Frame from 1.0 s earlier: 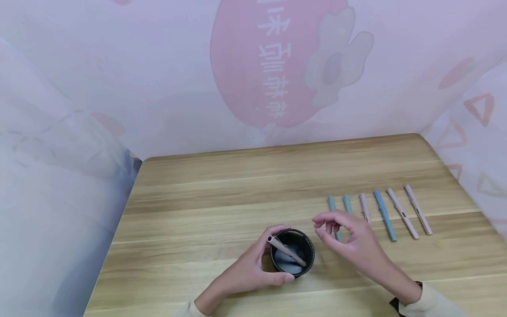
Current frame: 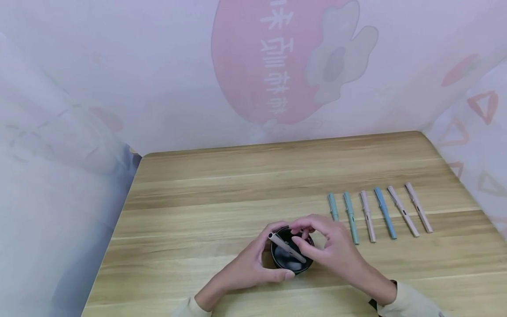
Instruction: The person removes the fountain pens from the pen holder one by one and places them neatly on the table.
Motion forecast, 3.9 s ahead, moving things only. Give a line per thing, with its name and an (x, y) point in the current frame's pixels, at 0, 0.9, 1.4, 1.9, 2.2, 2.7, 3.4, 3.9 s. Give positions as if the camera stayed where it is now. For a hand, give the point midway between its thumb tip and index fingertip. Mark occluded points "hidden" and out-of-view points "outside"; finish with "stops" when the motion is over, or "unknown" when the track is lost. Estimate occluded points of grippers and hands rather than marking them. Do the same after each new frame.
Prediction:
pale pink fountain pen: (288, 248) (284, 247) (287, 248) (284, 250) (285, 250) (289, 246) (298, 234) (312, 228)
right hand: (283, 233) (270, 242) (268, 242) (268, 242) (269, 239) (272, 231) (286, 211) (299, 203)

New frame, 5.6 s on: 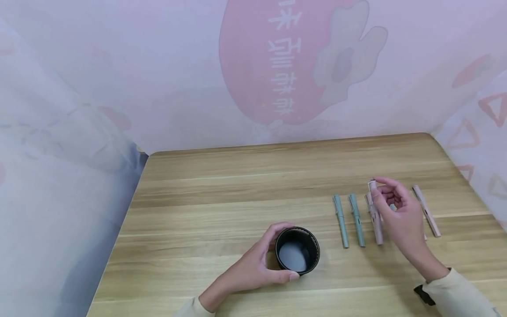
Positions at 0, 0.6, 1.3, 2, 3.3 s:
pale pink fountain pen: (376, 212) (394, 211) (413, 209) (432, 206) (441, 209)
right hand: (363, 186) (379, 183) (394, 182) (415, 181) (424, 185)

